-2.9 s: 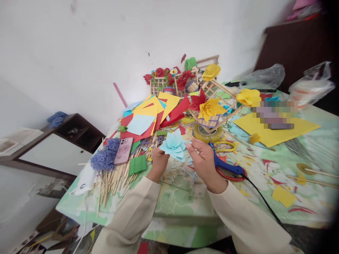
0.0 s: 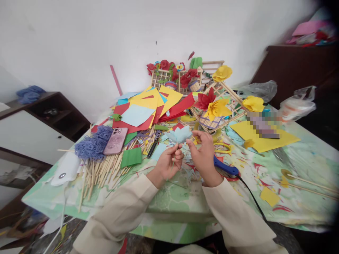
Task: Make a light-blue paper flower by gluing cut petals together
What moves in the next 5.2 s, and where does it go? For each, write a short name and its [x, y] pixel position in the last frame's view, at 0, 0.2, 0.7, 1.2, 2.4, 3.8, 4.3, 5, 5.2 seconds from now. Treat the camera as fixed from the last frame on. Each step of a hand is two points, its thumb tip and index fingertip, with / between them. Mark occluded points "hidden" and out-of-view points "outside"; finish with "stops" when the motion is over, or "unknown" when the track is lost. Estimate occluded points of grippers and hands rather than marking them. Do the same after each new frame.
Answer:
light-blue paper flower: [179, 135] [182, 136] [184, 139] [184, 138] [171, 132] [181, 137] stops
blue hot glue gun: [218, 164] [218, 164] [218, 164] [218, 164] [218, 151] [196, 155] [196, 154] [197, 157] [197, 158]
left hand: [177, 145]/[180, 146] [178, 146]/[182, 147] [181, 148]/[184, 150] [181, 149]/[184, 151] [170, 142]/[171, 142] [178, 147]/[179, 148] [179, 146]/[179, 148] [177, 147]/[179, 149] [175, 147]/[177, 148]
right hand: [188, 139]/[191, 133] [188, 139]/[191, 133] [187, 141]/[186, 140] [187, 141]/[189, 137] [223, 162]/[222, 154] [193, 161]/[200, 165] [191, 161]/[200, 165] [189, 163]/[199, 166] [188, 164]/[199, 168]

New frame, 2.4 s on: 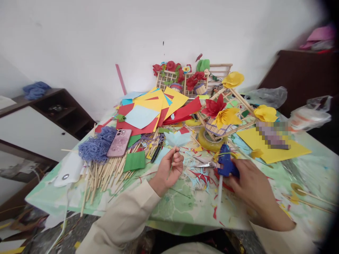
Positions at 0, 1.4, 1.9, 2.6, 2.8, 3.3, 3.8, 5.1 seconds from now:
light-blue paper flower: [177, 139] [187, 144] [188, 145] [187, 144] [187, 143] [188, 144] [187, 144] [187, 142]
blue hot glue gun: [226, 162] [205, 168] stops
left hand: [175, 149]/[177, 149] [183, 154]/[185, 156] [184, 154]/[185, 157] [183, 154]/[185, 157] [181, 154]/[183, 156] [181, 154]/[182, 160] [181, 154]/[185, 156] [182, 155]/[180, 156]
right hand: [230, 173]/[229, 164] [200, 172]/[207, 176] [197, 172]/[206, 175] [196, 174]/[205, 177] [195, 175]/[206, 179] [194, 175]/[204, 177] [197, 171]/[206, 175] [197, 173]/[206, 176]

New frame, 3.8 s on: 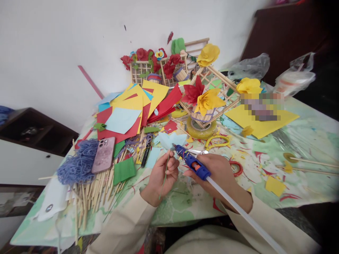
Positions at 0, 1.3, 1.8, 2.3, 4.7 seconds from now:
light-blue paper flower: [172, 140] [171, 139] [166, 147] [170, 153] [173, 152]
blue hot glue gun: [193, 163] [194, 166] [207, 151] [203, 155] [219, 168]
left hand: [169, 152]/[171, 155] [169, 154]/[166, 157] [169, 153]/[169, 157] [176, 160]/[172, 161] [171, 157]/[173, 159]
right hand: [186, 169]/[198, 170] [187, 171]/[198, 171] [204, 158]/[211, 159] [200, 165]/[200, 146] [196, 162]/[202, 173]

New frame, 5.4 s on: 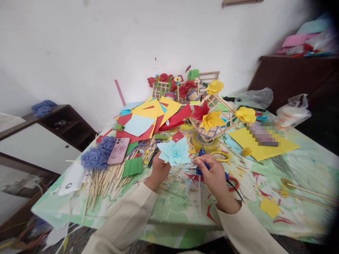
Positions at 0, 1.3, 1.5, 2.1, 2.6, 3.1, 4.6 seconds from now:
light-blue paper flower: [175, 152] [177, 145] [177, 145] [178, 147] [178, 147] [178, 148] [175, 146]
right hand: [197, 159]/[194, 162] [184, 147]/[188, 144] [184, 148]/[188, 146] [184, 148]/[187, 149] [184, 149]/[185, 150] [185, 151]/[183, 152] [188, 150]/[186, 151]

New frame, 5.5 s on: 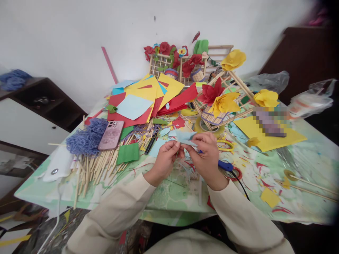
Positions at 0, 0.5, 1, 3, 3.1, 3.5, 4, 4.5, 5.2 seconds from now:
light-blue paper flower: [184, 137] [186, 138] [183, 135] [167, 138] [161, 133] [134, 115] [124, 110] [146, 118] [145, 116]
light-blue paper petal: hidden hidden hidden hidden hidden [173, 135] [173, 135] [172, 130] [172, 121]
left hand: [182, 143]/[183, 151] [183, 144]/[184, 152] [182, 144]/[183, 150] [170, 141]/[166, 138] unknown
right hand: [184, 143]/[185, 145] [201, 134]/[202, 135] [218, 131]/[213, 130] [199, 141]/[199, 138] [201, 140]/[198, 137] [201, 144]/[198, 149] [181, 131]/[183, 134] [176, 133]/[176, 130] [177, 126]/[172, 121]

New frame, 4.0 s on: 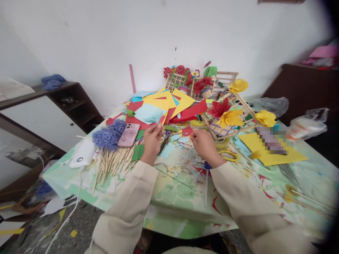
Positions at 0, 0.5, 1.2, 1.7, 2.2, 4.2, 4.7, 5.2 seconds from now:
light-blue paper flower: [150, 114] [166, 122] [166, 120] [176, 124] [175, 126] [162, 132] [164, 131] hidden
light-blue paper petal: [184, 140] [185, 135] [187, 127] [183, 126] [180, 127] hidden hidden hidden
left hand: [162, 125]/[159, 125] [173, 131]/[171, 130] [171, 131]/[168, 129] [178, 133]/[176, 132] [180, 135]/[177, 134] [167, 139]/[164, 137] unknown
right hand: [191, 137]/[193, 140] [186, 140]/[185, 137] [190, 132]/[185, 128] [184, 123]/[183, 123] [182, 125]/[182, 126] [179, 139]/[181, 138] [181, 139]/[176, 141] [180, 141]/[174, 145]

